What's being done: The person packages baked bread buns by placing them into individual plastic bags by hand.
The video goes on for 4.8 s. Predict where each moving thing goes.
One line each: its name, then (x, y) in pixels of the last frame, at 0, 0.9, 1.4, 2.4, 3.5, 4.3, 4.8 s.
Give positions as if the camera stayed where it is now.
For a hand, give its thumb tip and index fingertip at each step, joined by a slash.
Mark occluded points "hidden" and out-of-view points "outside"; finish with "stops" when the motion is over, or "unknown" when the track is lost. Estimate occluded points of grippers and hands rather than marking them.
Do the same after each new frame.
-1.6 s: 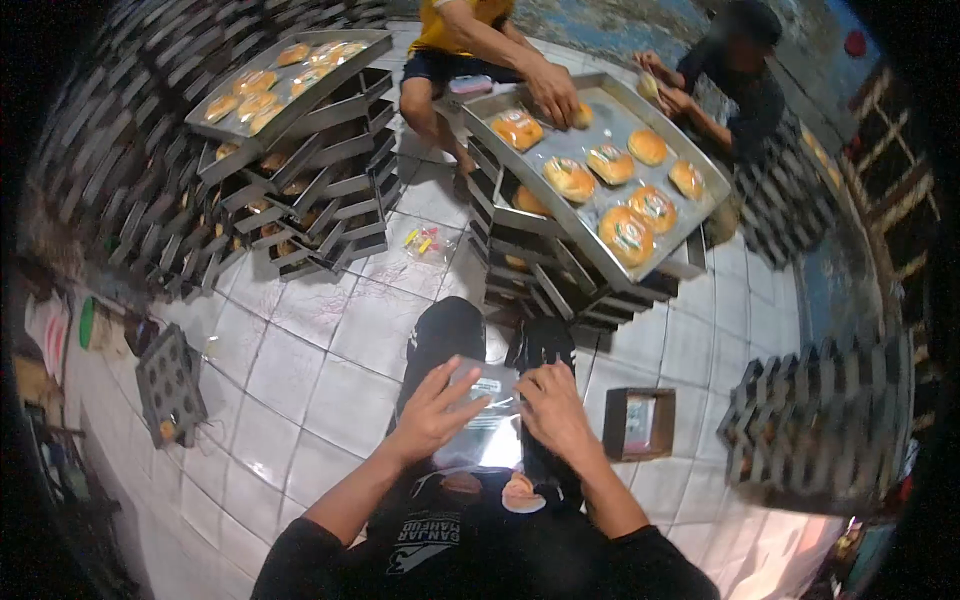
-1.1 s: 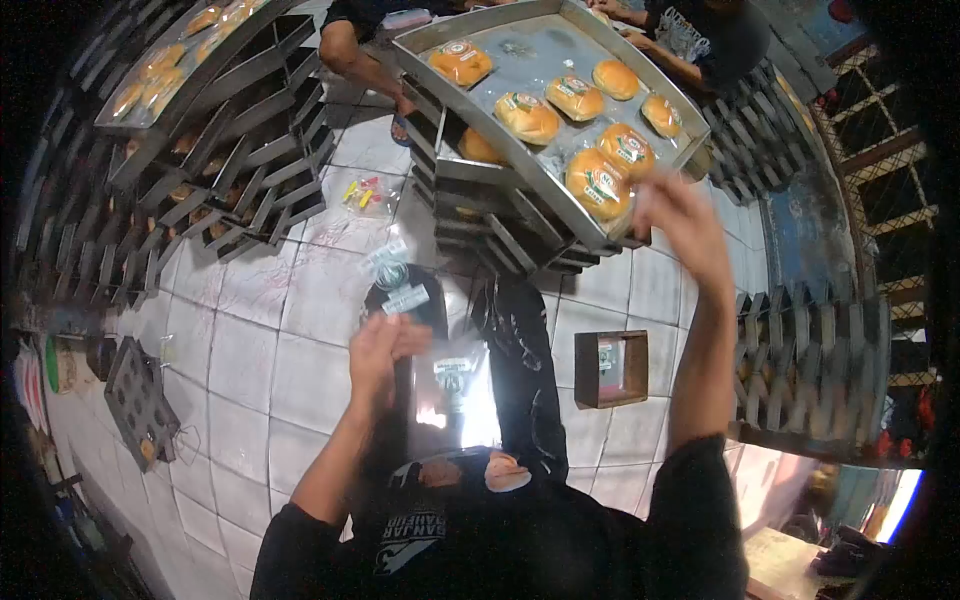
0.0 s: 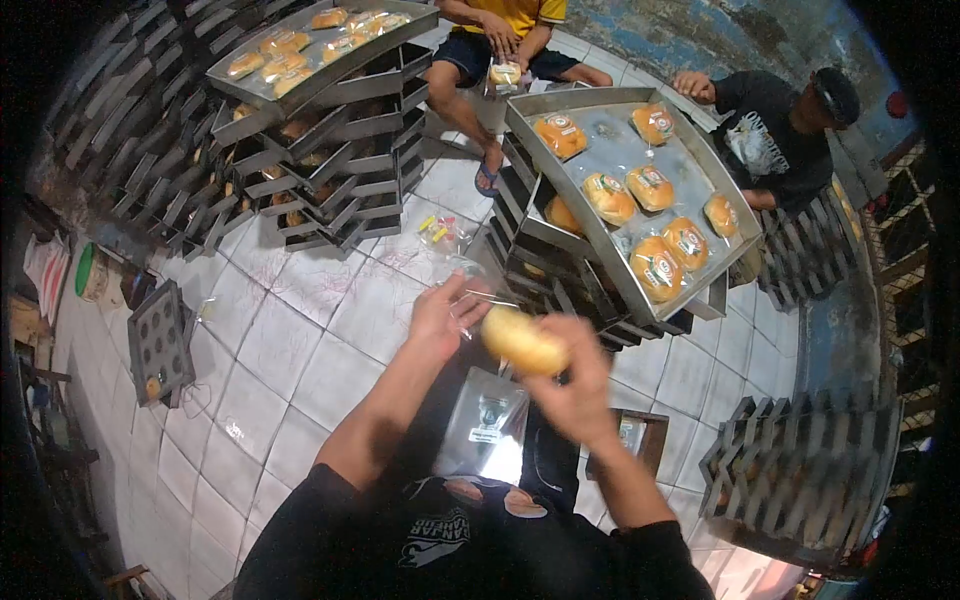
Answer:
round golden bun: (523, 342) (475, 296) (442, 295) (475, 358) (693, 185) (693, 185) hidden
clear printed plastic bag: (459, 288) (478, 298) (442, 299) (476, 348) (693, 185) (693, 185) hidden
round golden bun: hidden hidden hidden hidden hidden (704, 275) (687, 261)
clear printed plastic bag: hidden hidden hidden hidden (488, 432) (465, 320) (466, 314)
left hand: (457, 273)/(464, 276) (457, 295)/(485, 286) (401, 278)/(447, 264) (437, 299)/(442, 315) (469, 419)/(479, 401) (448, 341)/(457, 350) (453, 335)/(463, 346)
right hand: (527, 366)/(545, 329) (486, 350)/(480, 318) (459, 387)/(472, 391) (518, 304)/(519, 326) (538, 441)/(563, 405) (677, 336)/(675, 331) (682, 245)/(698, 255)

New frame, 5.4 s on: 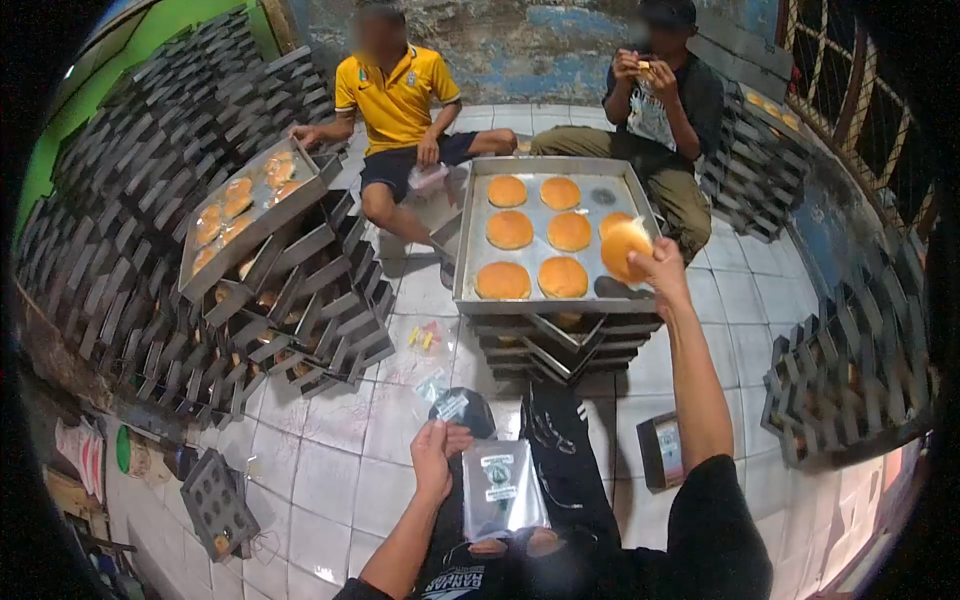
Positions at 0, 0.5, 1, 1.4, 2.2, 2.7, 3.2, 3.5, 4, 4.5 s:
round golden bun: (626, 250) (492, 434) (450, 424) (451, 384) (438, 382) (425, 407) (471, 425) (460, 403) (570, 307) (633, 278)
clear printed plastic bag: (444, 402) (461, 366) (434, 384) (457, 383) (444, 390) (433, 413) (470, 415) (462, 404) (570, 307) (633, 278)
left hand: (438, 422)/(452, 426) (452, 374)/(461, 375) (428, 397)/(451, 390) (442, 393)/(446, 378) (395, 383)/(427, 361) (386, 403)/(417, 386) (418, 400)/(435, 399) (410, 419)/(417, 431) (459, 383)/(460, 369) (489, 487)/(491, 469)
right hand: (633, 254)/(647, 239) (512, 450)/(506, 427) (474, 462)/(449, 427) (473, 426)/(452, 395) (465, 543)/(470, 531) (468, 472)/(473, 450) (469, 408)/(471, 403) (484, 399)/(492, 417) (580, 354)/(588, 357) (534, 469)/(534, 451)

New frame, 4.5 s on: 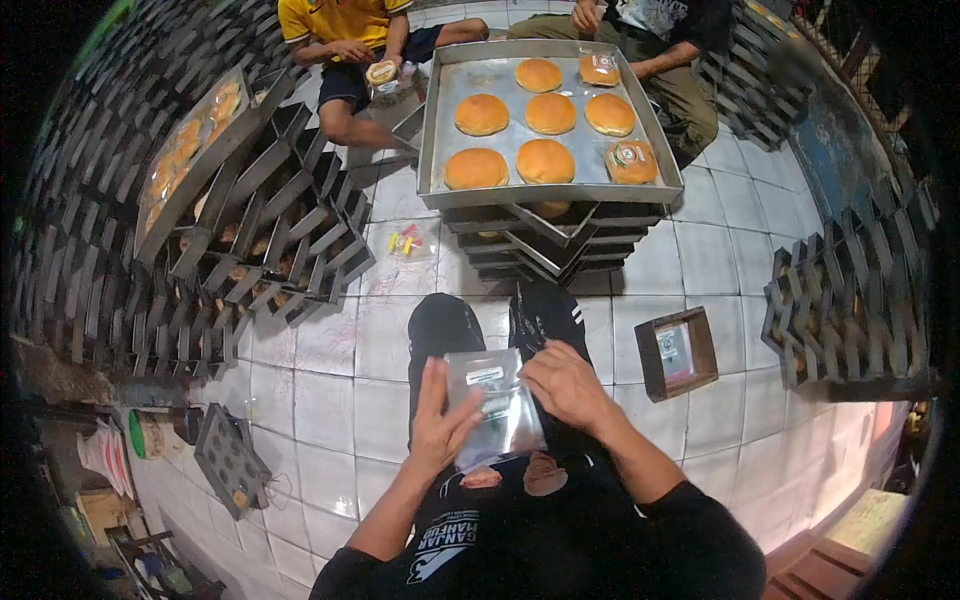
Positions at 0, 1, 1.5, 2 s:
round golden bun: (545, 160) (521, 191) (452, 328) (422, 294)
clear printed plastic bag: (492, 397) (400, 291) (428, 299) (420, 297)
left hand: (475, 410)/(476, 389) (398, 302)/(412, 300) (425, 303)/(451, 293) (420, 303)/(418, 283)
right hand: (525, 386)/(523, 365) (511, 210)/(518, 176) (466, 354)/(456, 325) (440, 340)/(429, 313)

